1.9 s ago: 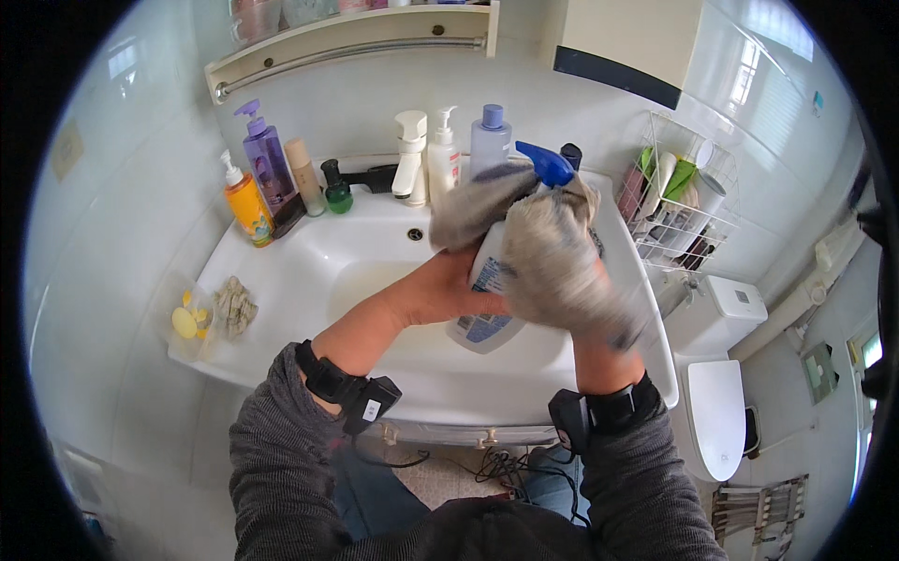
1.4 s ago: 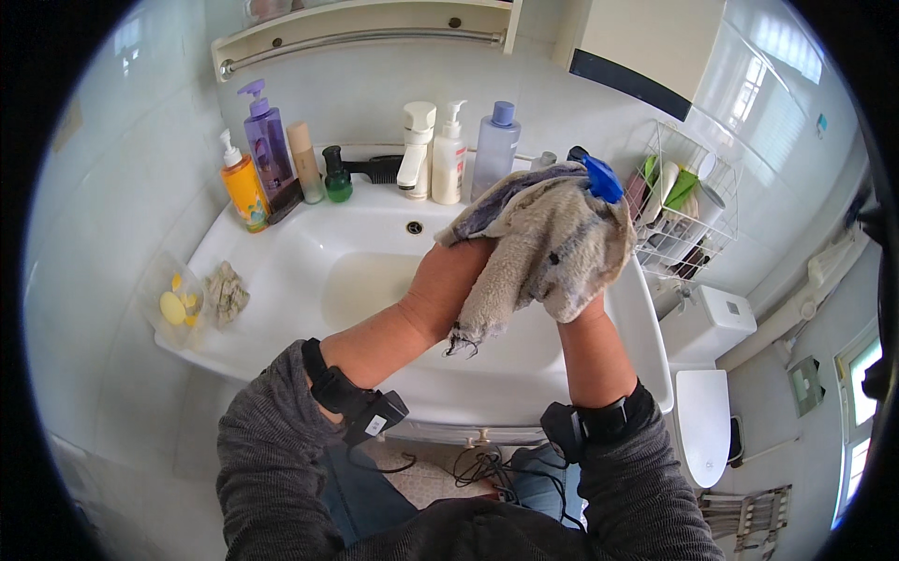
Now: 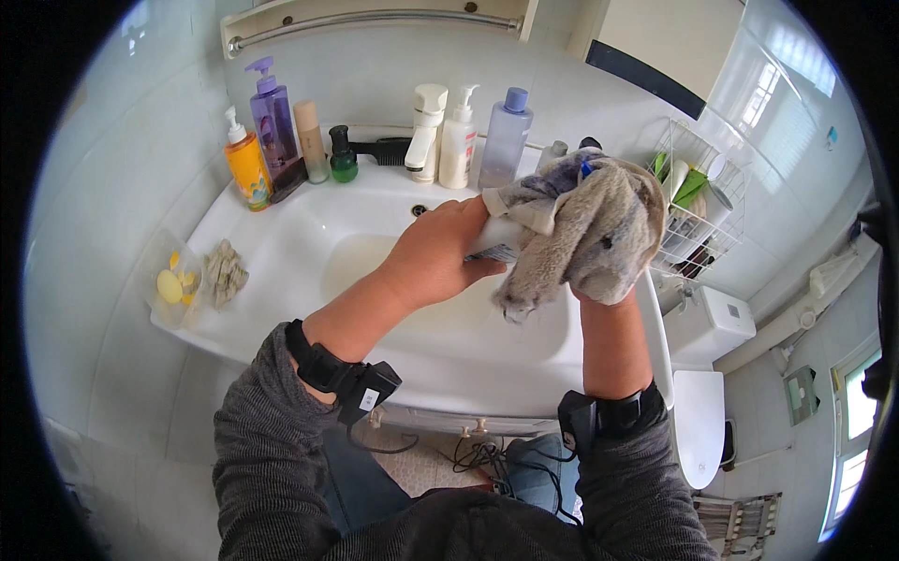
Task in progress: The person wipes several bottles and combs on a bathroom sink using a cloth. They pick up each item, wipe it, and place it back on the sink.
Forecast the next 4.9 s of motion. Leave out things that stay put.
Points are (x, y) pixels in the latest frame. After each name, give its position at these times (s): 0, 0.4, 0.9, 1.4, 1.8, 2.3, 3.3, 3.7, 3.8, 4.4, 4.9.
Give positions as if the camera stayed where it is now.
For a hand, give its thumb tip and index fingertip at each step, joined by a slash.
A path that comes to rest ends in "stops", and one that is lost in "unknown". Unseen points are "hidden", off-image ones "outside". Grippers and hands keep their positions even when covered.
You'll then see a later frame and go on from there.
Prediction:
white shampoo bottle with blue pump: (503, 236) (504, 217) (495, 190) (417, 156) (492, 175) (485, 192) (486, 200) (544, 191) (539, 191) (546, 185) (528, 175)
gray-beige cloth: (583, 227) (600, 221) (538, 254) (481, 278) (529, 255) (526, 267) (528, 256) (591, 246) (589, 247) (585, 245) (569, 285)
left hand: (499, 265)/(493, 210) (514, 246)/(505, 193) (506, 216)/(498, 179) (418, 133)/(423, 127) (493, 189)/(471, 157) (486, 187)/(486, 164) (479, 184)/(483, 158) (490, 195)/(532, 230) (489, 193)/(536, 231) (531, 259)/(500, 176) (505, 292)/(447, 169)
right hand: (612, 199)/(583, 164) (628, 184)/(592, 150) (492, 226)/(511, 181) (457, 261)/(453, 222) (470, 248)/(483, 197) (464, 253)/(491, 187) (501, 211)/(500, 180) (586, 190)/(583, 170) (590, 190)/(583, 169) (551, 210)/(572, 174) (551, 230)/(550, 179)

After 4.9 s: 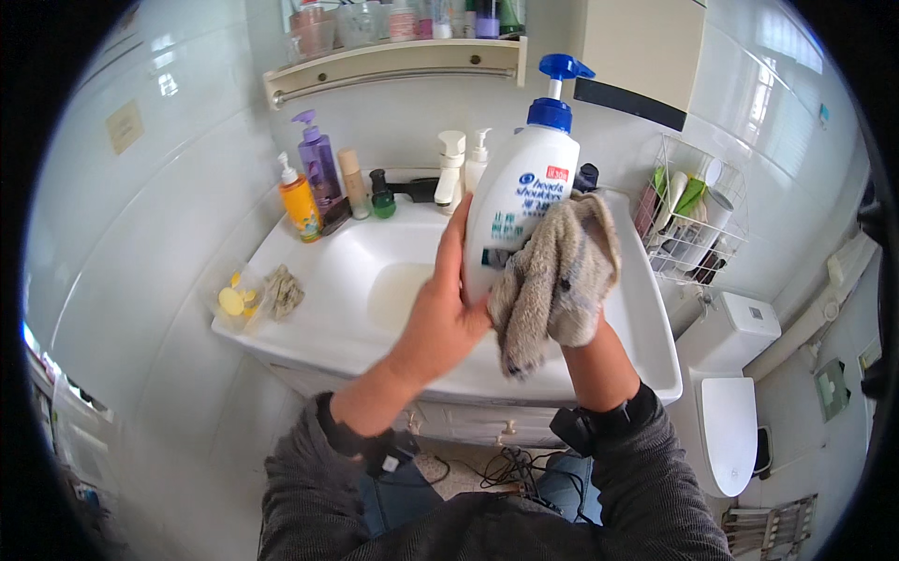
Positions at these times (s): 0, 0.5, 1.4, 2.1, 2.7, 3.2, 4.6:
white shampoo bottle with blue pump: (520, 201) (530, 239) (570, 372) (583, 466) (565, 409) (552, 376) (465, 356)
gray-beige cloth: (559, 280) (555, 375) (655, 398) (717, 422) (659, 404) (619, 416) (582, 446)
left hand: (511, 290)/(462, 202) (516, 330)/(442, 229) (506, 423)/(519, 337) (532, 485)/(545, 388) (540, 470)/(532, 388) (509, 441)/(530, 384) (475, 451)/(495, 270)
right hand: (538, 239)/(539, 202) (503, 331)/(542, 267) (626, 384)/(652, 317) (686, 438)/(698, 325) (630, 415)/(641, 344) (568, 409)/(571, 349) (515, 433)/(518, 387)

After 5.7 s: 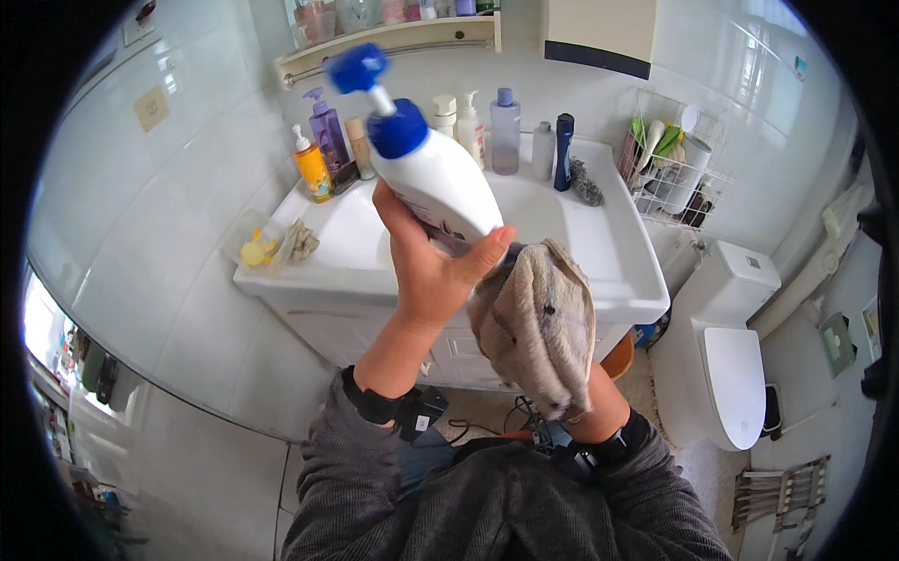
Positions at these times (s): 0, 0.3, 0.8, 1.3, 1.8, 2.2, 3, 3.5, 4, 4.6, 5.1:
white shampoo bottle with blue pump: (438, 182) (496, 207) (422, 136) (586, 130) (605, 159) (585, 146) stops
orange pump bottle: (312, 168) (312, 168) (312, 168) (312, 168) (312, 168) (312, 168) (310, 163) (301, 150) (473, 130) (511, 161) (514, 160)
gray-beige cloth: (538, 325) (531, 308) (522, 207) (519, 254) (553, 226) (544, 232) (547, 217) (551, 220) (547, 211) (548, 225) (555, 184)
left hand: (508, 235)/(404, 165) (493, 256)/(436, 186) (392, 149)/(371, 122) (550, 144)/(540, 120) (595, 173)/(587, 151) (545, 171)/(541, 148) (332, 160)/(294, 166) (320, 143)/(289, 143) (481, 127)/(465, 101) (525, 194)/(499, 130) (521, 186)/(492, 122)
right hand: (507, 294)/(489, 275) (469, 285)/(482, 242) (489, 197)/(476, 189) (503, 248)/(471, 238) (568, 236)/(542, 211) (539, 206)/(524, 216) (539, 177)/(534, 197) (548, 181)/(530, 190) (529, 177)/(527, 169) (513, 185)/(507, 178) (527, 153)/(530, 134)

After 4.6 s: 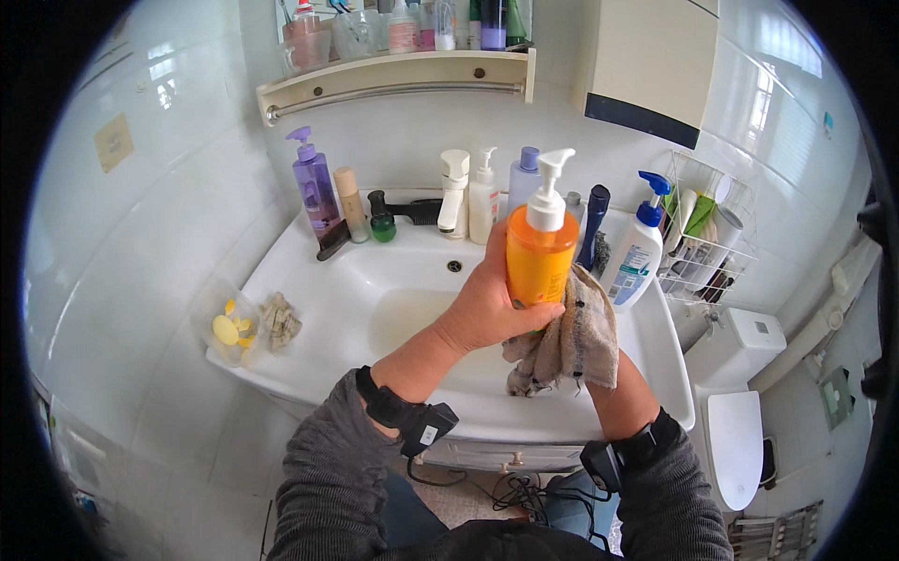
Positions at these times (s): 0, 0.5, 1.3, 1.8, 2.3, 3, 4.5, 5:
orange pump bottle: (539, 255) (545, 259) (551, 288) (559, 269) (554, 252) (571, 242) (490, 288) (472, 270)
gray-beige cloth: (576, 334) (594, 295) (614, 289) (610, 287) (592, 298) (599, 295) (545, 340) (534, 350)
left hand: (559, 310)/(532, 218) (552, 291)/(524, 208) (550, 312)/(530, 239) (549, 320)/(533, 231) (568, 307)/(530, 233) (560, 308)/(528, 228) (512, 237)/(499, 214) (488, 229)/(453, 176)
right hand: (540, 285)/(530, 269) (565, 254)/(567, 223) (611, 235)/(580, 222) (612, 236)/(588, 219) (583, 242)/(570, 219) (597, 245)/(575, 229) (510, 286)/(490, 262) (498, 318)/(476, 300)

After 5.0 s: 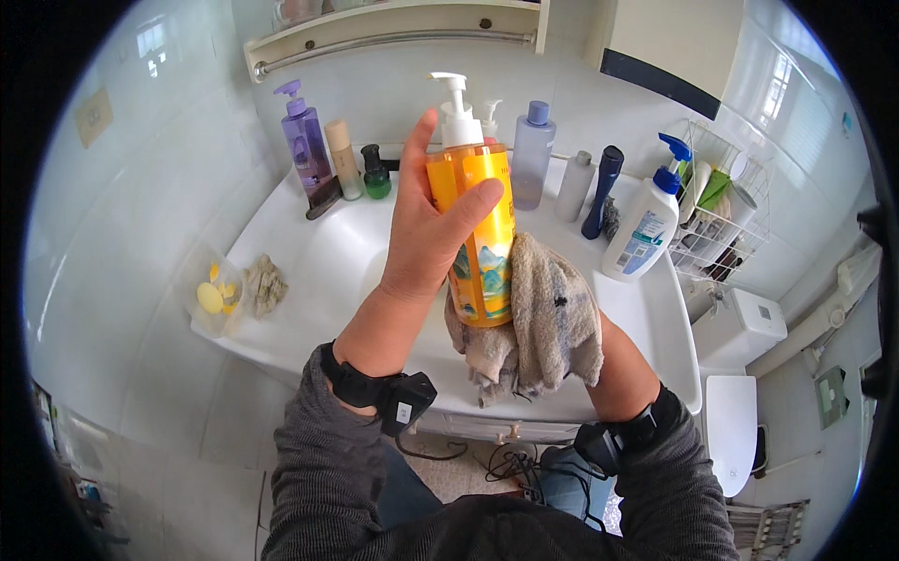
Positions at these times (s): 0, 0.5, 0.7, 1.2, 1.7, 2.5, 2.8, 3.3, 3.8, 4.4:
orange pump bottle: (475, 227) (473, 199) (492, 248) (499, 262) (539, 250) (550, 278) (548, 244) (563, 245) (565, 260) (555, 267)
gray-beige cloth: (541, 320) (558, 266) (570, 254) (571, 257) (607, 252) (637, 272) (621, 252) (638, 258) (638, 264) (630, 264)
left hand: (495, 180)/(455, 123) (506, 208)/(475, 101) (494, 286)/(518, 184) (525, 283)/(514, 159) (545, 289)/(524, 176) (520, 318)/(546, 281) (543, 303)/(522, 233) (545, 307)/(533, 230) (538, 323)/(544, 259) (538, 316)/(549, 264)
right hand: (503, 283)/(478, 261) (511, 253)/(517, 216) (494, 268)/(516, 207) (515, 253)/(526, 190) (563, 208)/(580, 183) (633, 209)/(618, 180) (625, 200)/(612, 180) (651, 199)/(623, 176) (664, 198)/(630, 172) (640, 199)/(610, 178)

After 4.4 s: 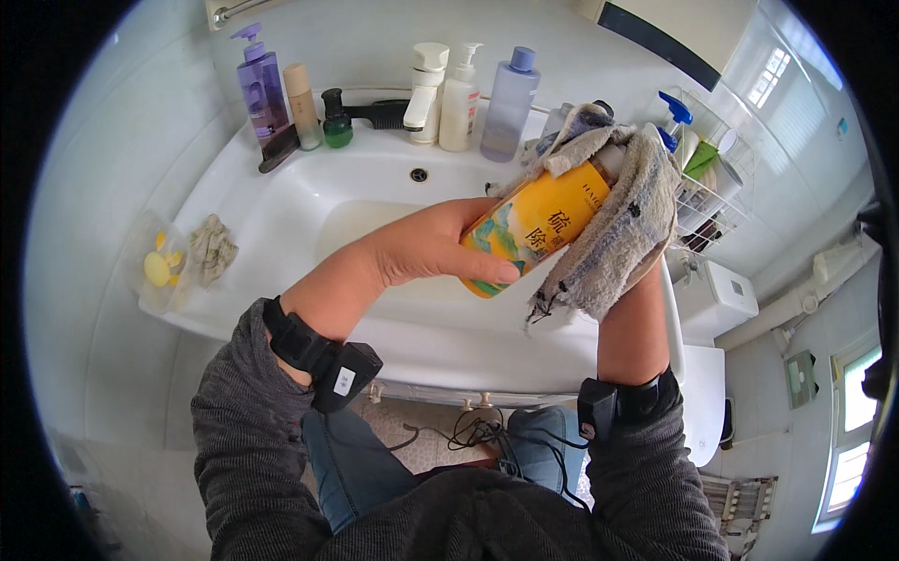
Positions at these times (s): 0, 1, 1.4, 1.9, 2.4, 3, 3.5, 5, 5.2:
orange pump bottle: (541, 222) (507, 136) (500, 133) (501, 142) (503, 145) (505, 137) (515, 138) (534, 145) (528, 145)
gray-beige cloth: (622, 224) (559, 244) (548, 245) (538, 257) (547, 253) (561, 260) (564, 268) (569, 282) (564, 275)
left hand: (524, 277)/(531, 218) (498, 192)/(505, 140) (450, 154)/(501, 151) (474, 190)/(485, 146) (464, 162)/(494, 155) (470, 162)/(501, 132) (488, 170)/(504, 124) (494, 183)/(509, 128) (488, 171)/(508, 127)
right hand: (639, 156)/(605, 130) (487, 231)/(501, 153) (505, 219)/(515, 165) (500, 217)/(509, 163) (526, 206)/(513, 175) (482, 251)/(496, 195) (487, 274)/(487, 209) (496, 264)/(499, 193) (504, 251)/(507, 183)

